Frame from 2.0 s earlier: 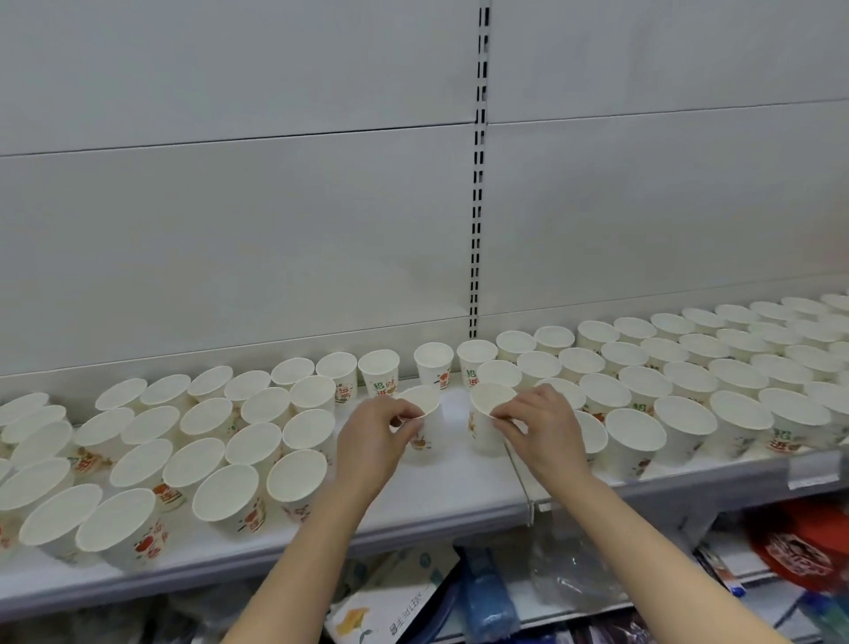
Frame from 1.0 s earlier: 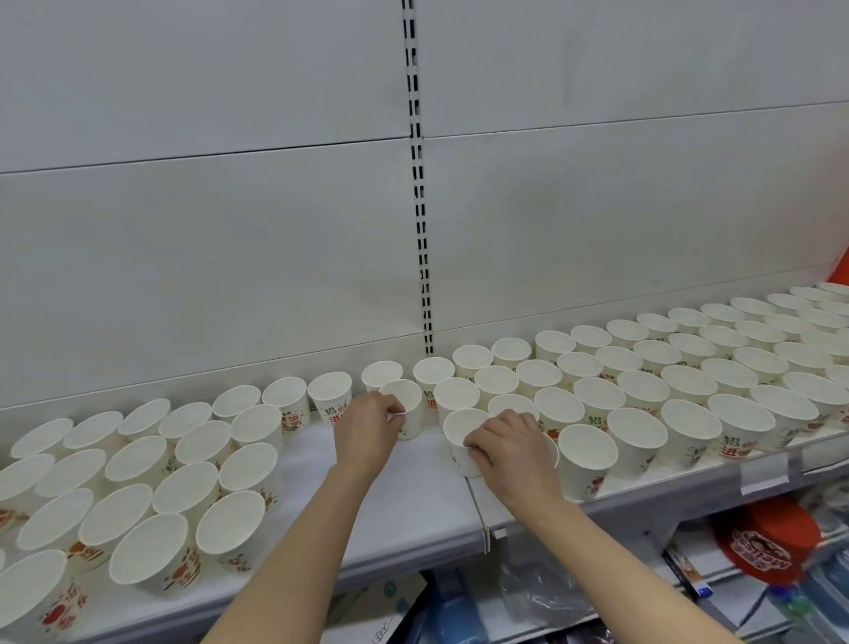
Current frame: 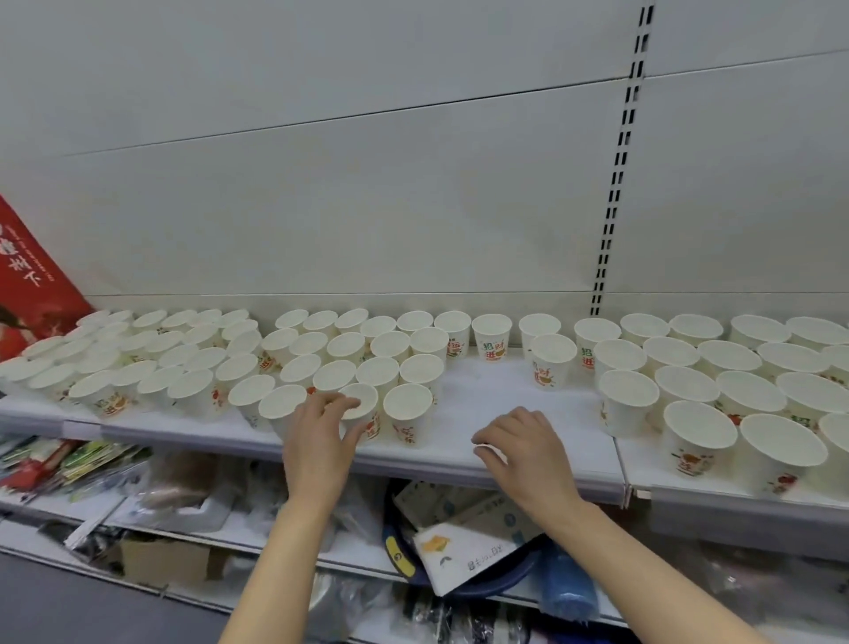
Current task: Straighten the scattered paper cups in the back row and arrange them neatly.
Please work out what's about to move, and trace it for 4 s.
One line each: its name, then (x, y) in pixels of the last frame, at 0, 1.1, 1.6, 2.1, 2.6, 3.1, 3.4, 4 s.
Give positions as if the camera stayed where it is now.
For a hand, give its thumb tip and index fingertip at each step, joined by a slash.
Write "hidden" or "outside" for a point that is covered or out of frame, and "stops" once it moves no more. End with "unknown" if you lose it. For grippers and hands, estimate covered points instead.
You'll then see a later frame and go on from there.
white printed paper cup: (407, 412) (541, 415) (579, 425) (612, 433) (637, 441) (633, 443) (626, 436) (626, 436)
white printed paper cup: (359, 410) (503, 387) (554, 384) (549, 379) stops
left hand: (363, 421)/(357, 405) (499, 386)/(496, 386) (559, 385)/(553, 380) (604, 410)/(606, 403) (631, 452)/(625, 430) (570, 416)/(569, 395) (387, 389)/(384, 372) (384, 375)/(380, 375)
right hand: (478, 447)/(479, 441) (544, 429)/(552, 424) (589, 439)/(594, 433) (621, 452)/(626, 448) (646, 455)/(646, 447) (628, 428)/(631, 414) (496, 416)/(496, 415) (437, 402)/(439, 390)

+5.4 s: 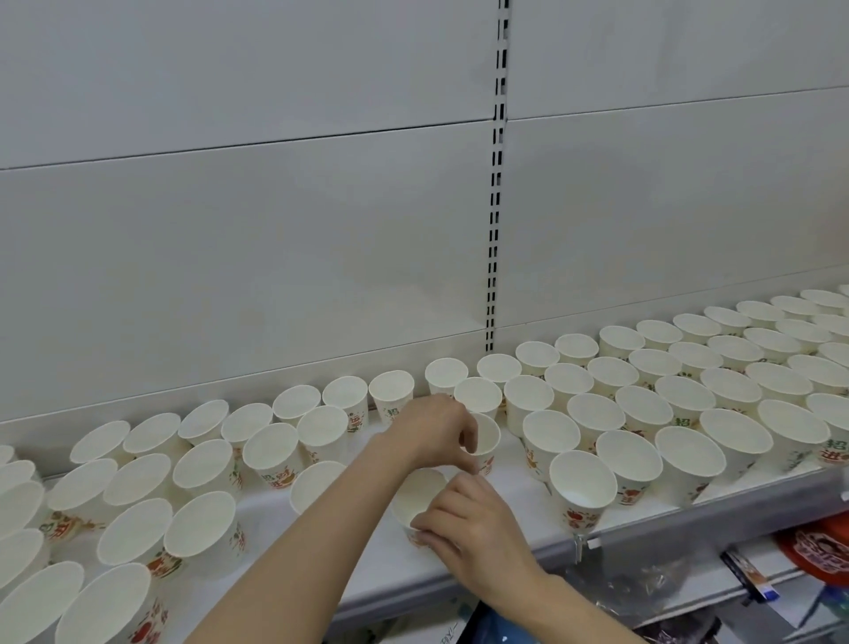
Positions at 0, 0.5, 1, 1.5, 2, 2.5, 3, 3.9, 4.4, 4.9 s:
white printed paper cup: (483, 444) (403, 435) (399, 440) (399, 440) (399, 440) (399, 440) (405, 429) (437, 409) (430, 424) (429, 422)
white printed paper cup: (419, 502) (402, 498) (406, 503) (406, 503) (406, 503) (406, 503) (403, 500) (489, 458) stops
white printed paper cup: (393, 394) (393, 394) (393, 394) (399, 390) (405, 385) (410, 389) (405, 383) stops
left hand: (475, 461)/(468, 444) (397, 446)/(392, 444) (434, 386)/(447, 379) (446, 384)/(451, 372) (402, 395)/(396, 388) (403, 386)/(401, 382) (392, 443)/(401, 438) (439, 417)/(434, 416) (417, 419)/(424, 416) (427, 424)/(422, 424)
right hand: (413, 521)/(417, 521) (394, 524)/(399, 512) (494, 422)/(485, 411) (488, 435)/(488, 427) (439, 381)/(453, 381) (444, 366)/(448, 372) (420, 527)/(416, 516) (513, 471)/(507, 468) (482, 392)/(492, 397) (469, 403)/(476, 408)

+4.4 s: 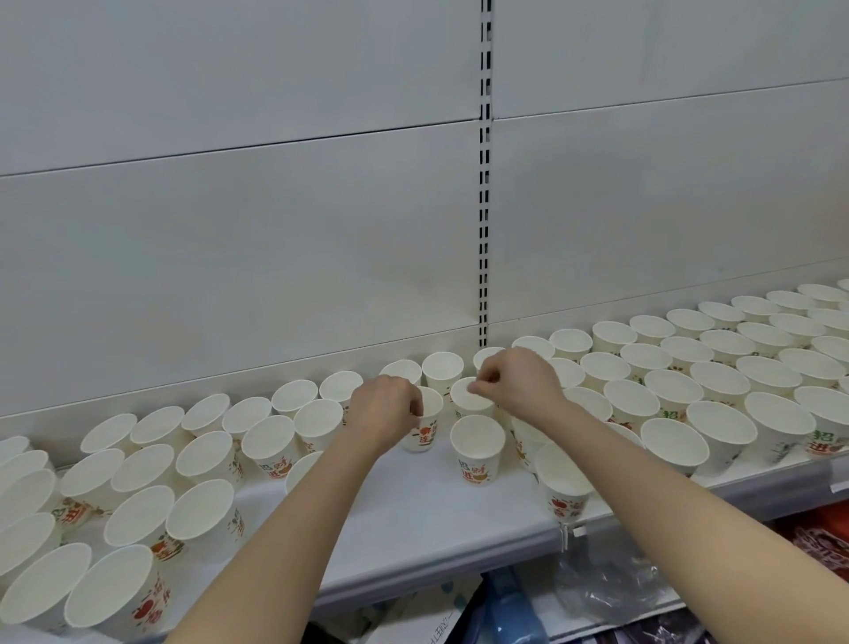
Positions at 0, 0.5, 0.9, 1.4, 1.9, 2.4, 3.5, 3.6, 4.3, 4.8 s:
white printed paper cup: (471, 400) (461, 396) stops
white printed paper cup: (301, 473) (301, 473) (301, 473) (319, 501) (438, 469) (443, 462) (434, 451) stops
left hand: (410, 412)/(416, 409) (419, 417)/(415, 416) (408, 426)/(404, 406) (341, 485)/(329, 480) (434, 466)/(430, 460) (444, 468)/(432, 452) (436, 376)/(442, 374) (438, 376)/(444, 373) (386, 367)/(377, 371) (396, 385)/(388, 379)
right hand: (471, 385)/(482, 390) (461, 397)/(467, 401) (454, 392)/(457, 387) (467, 464)/(476, 447) (502, 463)/(501, 459) (482, 447)/(488, 442) (473, 370)/(476, 368) (474, 371)/(478, 367) (450, 363)/(449, 364) (458, 375)/(463, 375)

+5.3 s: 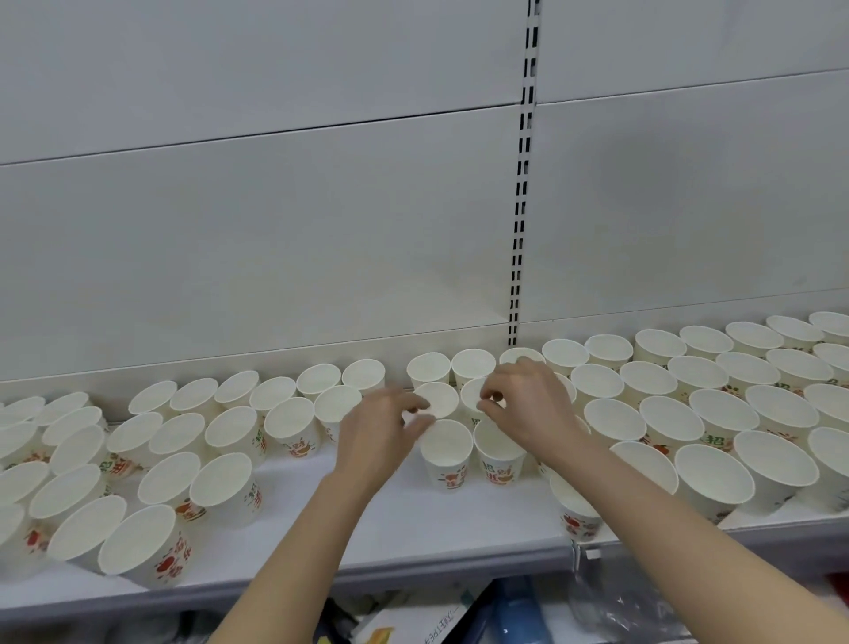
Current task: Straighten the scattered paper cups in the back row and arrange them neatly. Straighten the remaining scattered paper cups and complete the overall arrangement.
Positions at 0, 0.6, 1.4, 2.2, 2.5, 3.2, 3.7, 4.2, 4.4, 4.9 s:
white printed paper cup: (336, 408) (339, 404) (337, 445) (372, 534) (459, 543) (499, 494) (500, 491) (512, 492) (514, 490) (510, 499)
white printed paper cup: (227, 487) (227, 487) (227, 487) (227, 487) (244, 482) (441, 510) (445, 505) (452, 509) (462, 511) (455, 512)
left hand: (432, 411)/(427, 400) (384, 423)/(384, 422) (309, 444)/(308, 445) (283, 498)/(283, 473) (221, 492)/(234, 491) (430, 518)/(430, 520) (428, 512)/(429, 510) (452, 520)/(448, 514) (462, 522)/(458, 517) (409, 517)/(407, 494)
right hand: (481, 401)/(490, 402) (484, 447)/(487, 448) (377, 385)/(368, 389) (379, 539)/(374, 538) (476, 548)/(473, 545) (489, 507)/(507, 513) (520, 514)/(518, 506) (527, 506)/(520, 502) (529, 500)/(523, 498) (489, 509)/(492, 505)

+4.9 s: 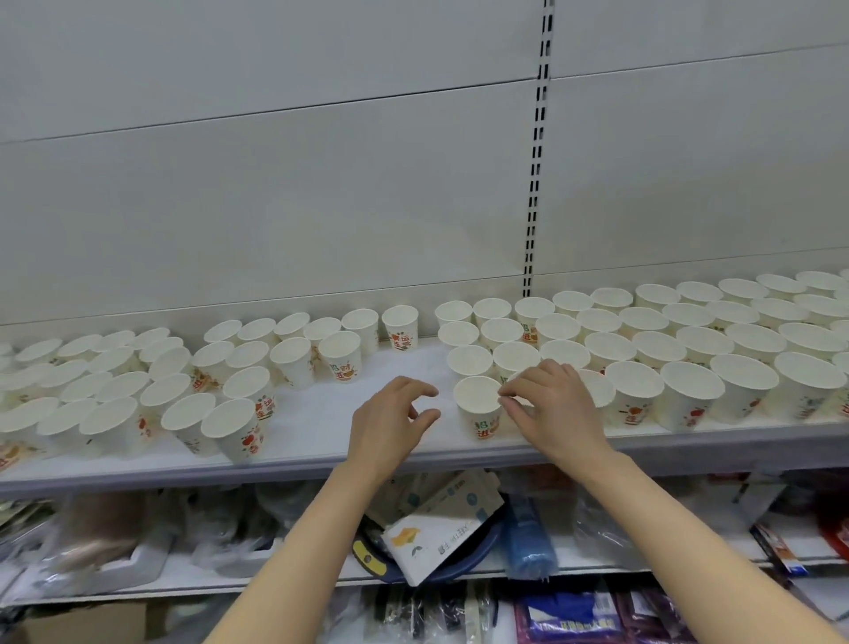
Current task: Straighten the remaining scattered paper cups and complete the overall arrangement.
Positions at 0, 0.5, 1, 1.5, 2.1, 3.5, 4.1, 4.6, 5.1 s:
white printed paper cup: (520, 401) (536, 392) (536, 392) (536, 392) (536, 392) hidden hidden hidden hidden
white printed paper cup: (341, 355) (349, 351) (358, 365) (373, 358) (411, 360) (404, 346) stops
white printed paper cup: (233, 429) (233, 429) (233, 429) (233, 429) (233, 429) (221, 419) (203, 424) (335, 371) (369, 354)
white printed paper cup: (251, 392) (251, 392) (251, 392) (251, 392) (251, 392) (251, 392) (262, 401) (405, 392) (416, 385)
left hand: (439, 405)/(437, 391) (345, 359)/(344, 344) (345, 358)/(347, 359) (363, 350)/(366, 351) (369, 327)/(367, 325) (208, 427)/(205, 428) (168, 410)/(173, 408) (324, 376)/(322, 378) (356, 359)/(360, 357)
right hand: (502, 399)/(505, 396) (409, 365)/(407, 362) (412, 337)/(407, 330) (396, 331)/(390, 322) (422, 349)/(417, 350) (296, 394)/(295, 392) (262, 398)/(265, 395) (411, 395)/(411, 393) (418, 395)/(418, 385)

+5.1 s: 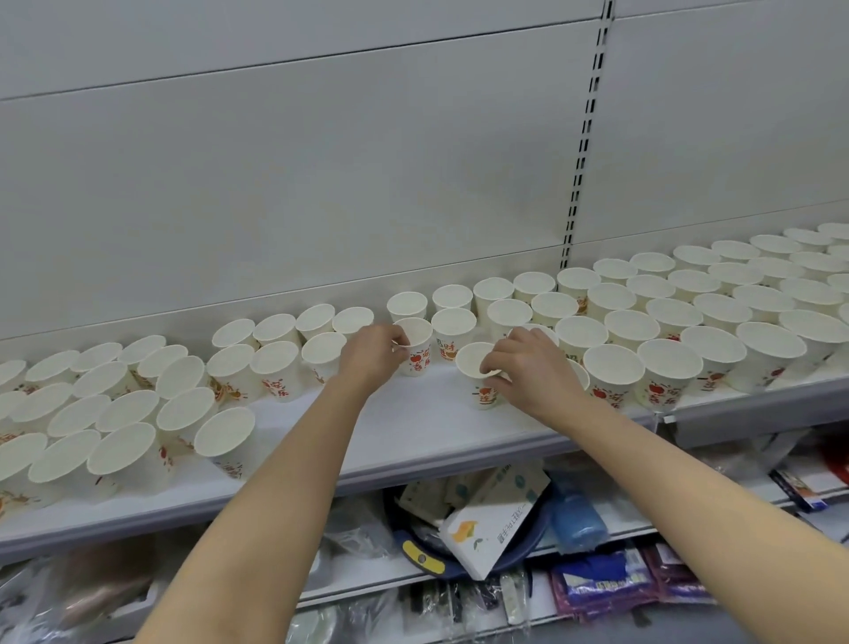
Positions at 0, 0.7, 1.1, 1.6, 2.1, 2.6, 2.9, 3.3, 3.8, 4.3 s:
white printed paper cup: (228, 442) (228, 442) (228, 442) (234, 436) (262, 431) (331, 426) (352, 428) (317, 453) (314, 453) (460, 422)
white printed paper cup: (324, 355) (324, 355) (324, 355) (324, 355) (330, 370) (419, 376) stops
white printed paper cup: (127, 458) (127, 458) (127, 458) (127, 458) (127, 458) (127, 458) (127, 458) (127, 458) (134, 459) (379, 416)
left hand: (401, 351)/(404, 348) (413, 346)/(413, 343) (402, 356)/(399, 330) (246, 454)/(238, 444) (248, 430)/(244, 434) (316, 417)/(315, 418) (335, 422)/(334, 422) (303, 439)/(302, 436) (136, 462)/(135, 457) (370, 418)/(366, 418)
right hand: (486, 384)/(487, 373) (462, 326)/(467, 333) (455, 324)/(463, 333) (365, 360)/(363, 356) (340, 368)/(340, 368) (433, 382)/(433, 381) (426, 383)/(424, 373) (322, 439)/(322, 424) (328, 441)/(322, 439) (471, 410)/(468, 409)

